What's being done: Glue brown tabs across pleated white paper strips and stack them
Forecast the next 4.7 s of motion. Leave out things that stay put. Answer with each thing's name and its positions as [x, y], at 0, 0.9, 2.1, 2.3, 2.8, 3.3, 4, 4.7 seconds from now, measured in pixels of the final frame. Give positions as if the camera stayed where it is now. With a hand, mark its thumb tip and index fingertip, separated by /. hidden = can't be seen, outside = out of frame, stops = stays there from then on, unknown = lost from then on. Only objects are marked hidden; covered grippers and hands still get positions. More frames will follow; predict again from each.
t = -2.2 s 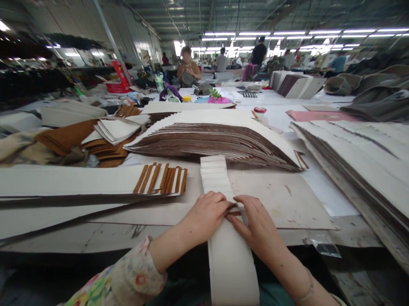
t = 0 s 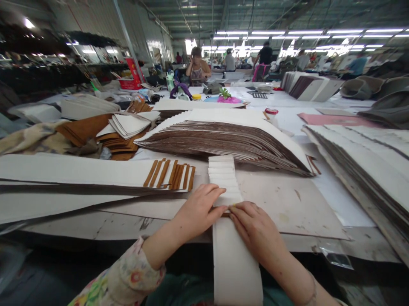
left hand: [225, 208]/[226, 194] [233, 218]/[227, 194] [235, 205]/[239, 205] [237, 208]/[238, 208] [236, 211]/[237, 209] [228, 206]/[231, 204] [221, 208]/[220, 209] [213, 209]/[214, 209]
right hand: [234, 216]/[228, 212] [239, 207]/[236, 210] [239, 213]/[246, 208] [239, 214]/[246, 208] [242, 211]/[244, 191] [239, 212]/[233, 196] [226, 211]/[226, 213] [217, 212]/[216, 213]

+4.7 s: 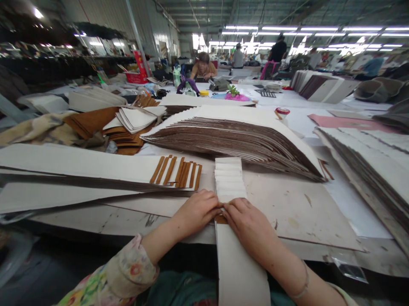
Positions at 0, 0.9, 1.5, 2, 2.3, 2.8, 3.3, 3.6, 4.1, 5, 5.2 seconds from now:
left hand: [221, 211]/[221, 210] [236, 206]/[235, 194] [238, 208]/[235, 192] [237, 206]/[232, 201] [240, 205]/[242, 200] [240, 204]/[248, 204] [243, 209]/[246, 209] [242, 209]/[241, 210] [226, 205]/[230, 201] [219, 208]/[221, 202] [219, 208]/[221, 203]
right hand: [225, 214]/[224, 215] [243, 213]/[245, 198] [249, 205]/[248, 193] [246, 212]/[244, 213] [249, 212]/[250, 199] [249, 215]/[247, 219] [249, 214]/[248, 212] [252, 212]/[247, 192] [240, 208]/[234, 201] [232, 207]/[229, 204] [230, 206]/[223, 204]

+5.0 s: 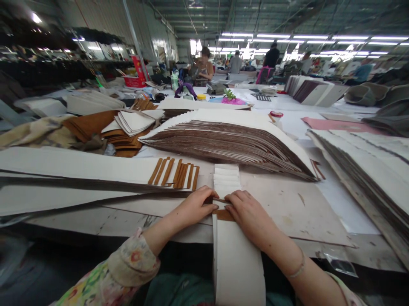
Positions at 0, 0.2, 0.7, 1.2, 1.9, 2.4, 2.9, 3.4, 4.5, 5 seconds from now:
left hand: [216, 207]/[218, 201] [216, 207]/[218, 203] [206, 210]/[219, 203] [226, 196]/[229, 190] [231, 203]/[230, 187] [228, 199]/[224, 190] [229, 182]/[229, 171] [233, 202]/[239, 194] [236, 203]/[239, 204] [229, 201]/[232, 198]
right hand: [228, 206]/[226, 204] [226, 206]/[220, 204] [226, 209]/[225, 211] [233, 207]/[233, 211] [241, 200]/[240, 194] [242, 206]/[242, 206] [243, 207]/[246, 209] [245, 209]/[242, 210] [243, 206]/[244, 201] [240, 205]/[233, 196]

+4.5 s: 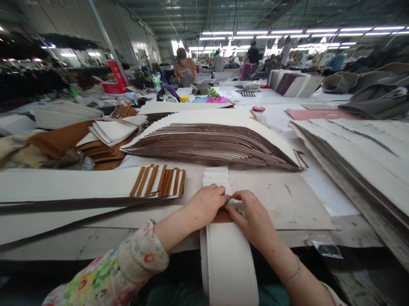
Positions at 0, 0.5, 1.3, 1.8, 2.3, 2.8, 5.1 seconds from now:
bunch of white strips with folded brown ends: [230, 259] [224, 262] [223, 260] [220, 260] [220, 264] [221, 262] outside
left hand: [223, 204]/[227, 204] [217, 203]/[220, 199] [208, 205]/[209, 201] [204, 205]/[205, 202] [190, 210]/[203, 203] [214, 251]/[198, 206] [61, 125]/[82, 144]
right hand: [230, 206]/[230, 201] [227, 205]/[220, 197] [217, 205]/[218, 205] [210, 205]/[208, 205] [215, 204]/[219, 210] [229, 182]/[226, 188] [219, 219]/[212, 221]

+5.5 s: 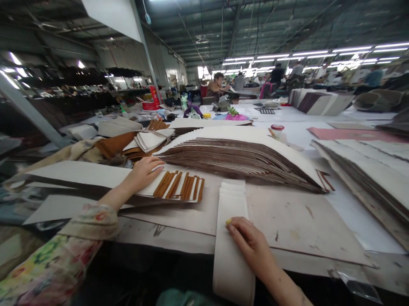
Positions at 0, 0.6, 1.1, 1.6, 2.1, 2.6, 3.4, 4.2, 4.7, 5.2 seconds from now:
bunch of white strips with folded brown ends: [93, 175] [107, 176] stops
white strip with brown underside: [233, 245] [245, 254] [245, 251] [245, 252] [247, 255] [246, 252] [247, 252] [243, 241] [240, 233] [240, 238]
left hand: [164, 169]/[167, 165] [238, 224]/[235, 213] [241, 220]/[238, 198] [240, 221]/[237, 199] [240, 220]/[234, 214] [228, 204]/[227, 196] [228, 203]/[226, 189] [232, 214]/[234, 200] [230, 216]/[235, 200] [232, 218]/[236, 206]
right hand: [232, 229]/[227, 230] [250, 237]/[242, 230] [253, 218]/[252, 207] [250, 223]/[244, 217] [253, 228]/[246, 220] [253, 222]/[248, 218] [253, 224]/[247, 218] [250, 219]/[244, 214] stops

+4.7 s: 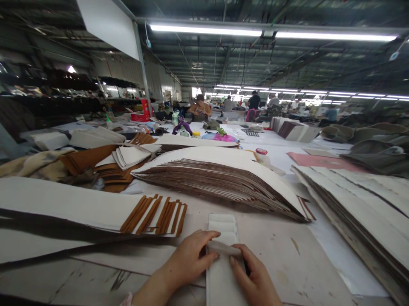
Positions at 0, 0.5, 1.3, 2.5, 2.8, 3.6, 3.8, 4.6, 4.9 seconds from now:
white strip with brown underside: [224, 285] [224, 292] [226, 292] [229, 305] outside outside stops
left hand: [214, 258]/[220, 237] [216, 261]/[221, 244] [218, 259]/[221, 245] [217, 256]/[215, 255] [219, 257]/[219, 253] [233, 257]/[240, 252] [234, 256]/[242, 256] [238, 265]/[243, 262] [234, 261]/[239, 262]
right hand: [233, 260]/[229, 253] [234, 261]/[228, 254] [234, 259]/[230, 254] [236, 257]/[234, 257] [241, 263]/[238, 266] [244, 270]/[242, 271] [246, 274]/[241, 271] [248, 266]/[250, 247] [243, 267]/[240, 245]

